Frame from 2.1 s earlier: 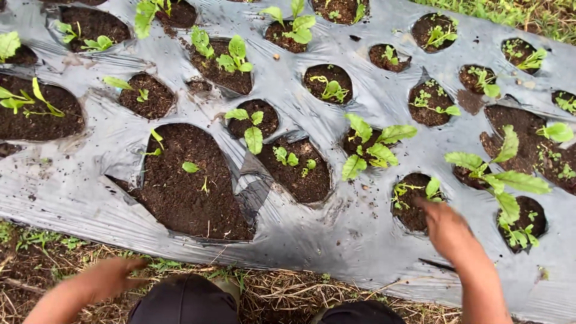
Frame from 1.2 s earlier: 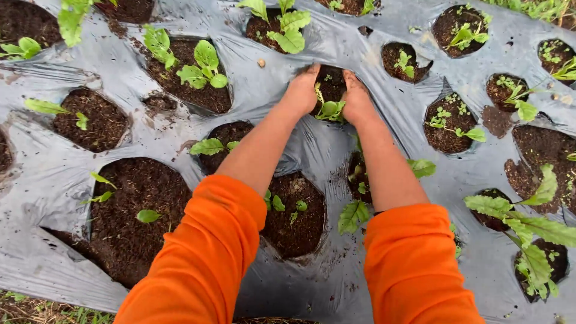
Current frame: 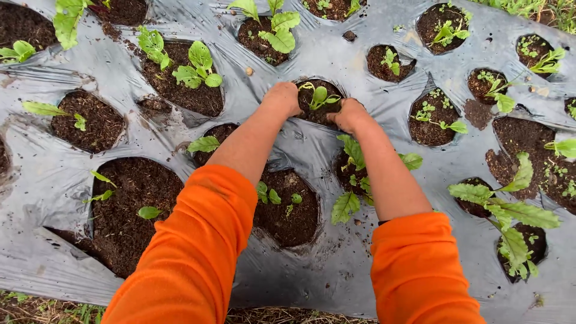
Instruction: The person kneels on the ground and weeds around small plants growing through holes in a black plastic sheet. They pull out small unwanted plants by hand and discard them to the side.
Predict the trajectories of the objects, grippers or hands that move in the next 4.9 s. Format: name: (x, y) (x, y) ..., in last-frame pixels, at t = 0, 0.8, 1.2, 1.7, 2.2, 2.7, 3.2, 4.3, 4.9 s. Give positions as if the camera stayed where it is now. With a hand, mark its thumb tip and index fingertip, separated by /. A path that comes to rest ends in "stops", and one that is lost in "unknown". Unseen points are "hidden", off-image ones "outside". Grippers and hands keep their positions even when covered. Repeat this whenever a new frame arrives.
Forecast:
left hand: (297, 106)/(291, 100) (290, 149)/(298, 125) (220, 260)/(226, 232) (245, 301)/(217, 247) (239, 283)/(212, 243) (241, 281)/(213, 238) (239, 286)/(211, 239) (233, 287)/(206, 244) (220, 282)/(210, 243)
right hand: (328, 117)/(336, 113) (308, 133)/(312, 133) (307, 138)/(309, 132) (301, 125)/(311, 130) (330, 117)/(326, 111) (324, 85)/(315, 84) (294, 134)/(296, 131) (304, 91)/(300, 82) (289, 92)/(298, 79)

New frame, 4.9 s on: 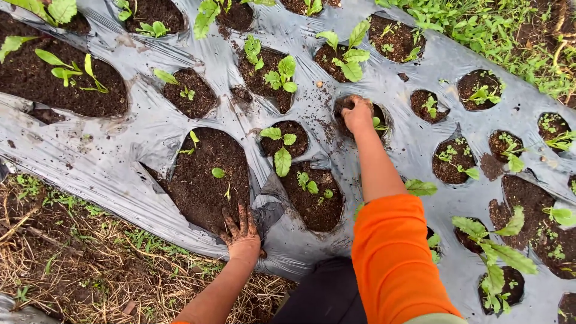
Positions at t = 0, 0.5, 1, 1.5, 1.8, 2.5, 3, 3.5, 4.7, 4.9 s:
left hand: (250, 244)/(249, 212) (259, 251)/(248, 208) (235, 268)/(243, 236) (253, 213)/(230, 198) (251, 213)/(228, 203) (334, 267)/(330, 249) outside outside outside outside
right hand: (342, 109)/(352, 101) (315, 138)/(315, 130) (271, 228)/(259, 215) (496, 282)/(482, 270) outside/(553, 296) outside (499, 312)/(514, 309) (509, 318)/(525, 315) (513, 314)/(519, 310) (503, 309)/(508, 305)

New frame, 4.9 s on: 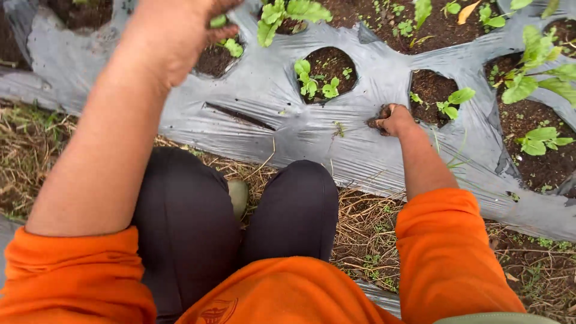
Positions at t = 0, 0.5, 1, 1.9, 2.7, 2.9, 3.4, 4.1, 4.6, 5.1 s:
left hand: (228, 0)/outside (305, 72)/(302, 61) (298, 54)/(298, 49) (299, 96)/(300, 101) (307, 70)/(307, 72) (295, 57)/(298, 55) (284, 49)/(283, 53) (255, 34)/(255, 37) (254, 30)/(257, 31) (264, 27)/(264, 29)
right hand: (370, 124)/(378, 120) (339, 139)/(344, 125) (367, 117)/(368, 112) (332, 67)/(327, 65) (353, 77)/(351, 75) (345, 97)/(344, 92) (330, 64)/(333, 61) (308, 45)/(312, 37) (297, 26)/(298, 22) (285, 31)/(285, 30)

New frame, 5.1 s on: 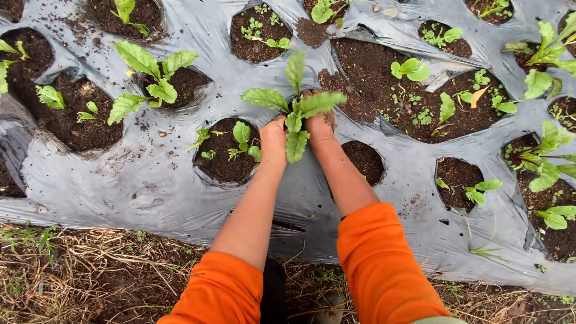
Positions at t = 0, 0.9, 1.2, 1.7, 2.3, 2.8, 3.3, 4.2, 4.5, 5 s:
left hand: (289, 128)/(286, 125) (282, 129)/(286, 135) (285, 133)/(290, 142) (284, 143)/(284, 141) (167, 184)/(165, 175) (133, 280)/(104, 279) (349, 169)/(348, 160) (338, 149)/(333, 141) (324, 145)/(323, 145) (297, 155)/(298, 152)
right hand: (298, 112)/(297, 109) (323, 127)/(321, 123) (298, 139)/(308, 133) (307, 137)/(306, 130) (171, 187)/(160, 167) (270, 189)/(262, 184) (355, 179)/(373, 152) (351, 152)/(348, 152) (351, 152)/(350, 146) (354, 174)/(356, 169)

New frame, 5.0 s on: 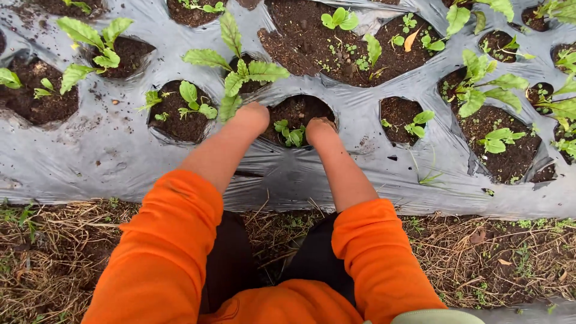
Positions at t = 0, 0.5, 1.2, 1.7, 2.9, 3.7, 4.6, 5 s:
left hand: (256, 124)/(258, 122) (271, 141)/(277, 137) (276, 132)/(276, 131) (270, 127)/(269, 129) (248, 107)/(247, 112) (247, 107)/(248, 112) (256, 111)/(248, 92) (265, 116)/(255, 103)
right hand: (314, 137)/(317, 132) (304, 130)/(307, 124) (302, 136)/(301, 109) (308, 134)/(309, 136) (257, 94)/(269, 84) (282, 82)/(278, 70) (270, 83)/(271, 73) (263, 124)/(257, 113)

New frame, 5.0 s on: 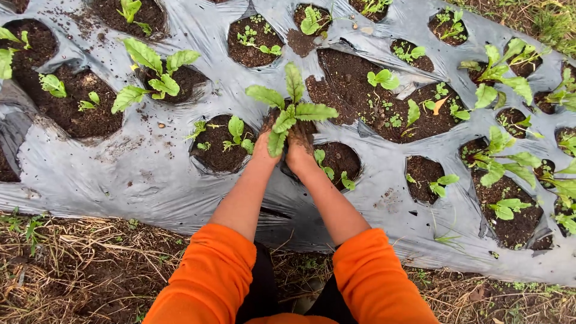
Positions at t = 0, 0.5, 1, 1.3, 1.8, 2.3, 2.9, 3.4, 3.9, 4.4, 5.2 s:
left hand: (282, 141)/(274, 126) (298, 159)/(291, 152) (321, 170)/(321, 162) (372, 208)/(384, 196) (359, 214)/(362, 186) (375, 217)/(384, 185) (374, 217)/(386, 181) (360, 208)/(377, 175) (360, 203)/(374, 179) (396, 215)/(410, 198) (420, 245)/(409, 224)
right hand: (284, 150)/(277, 138) (320, 163)/(316, 155) (424, 203)/(426, 202) (412, 201)/(405, 200) (405, 193)/(398, 184) (385, 181)/(383, 167) (416, 154)/(411, 153) (404, 152)/(405, 149) (426, 173)/(426, 174) (438, 208)/(440, 195) (424, 233)/(430, 231)

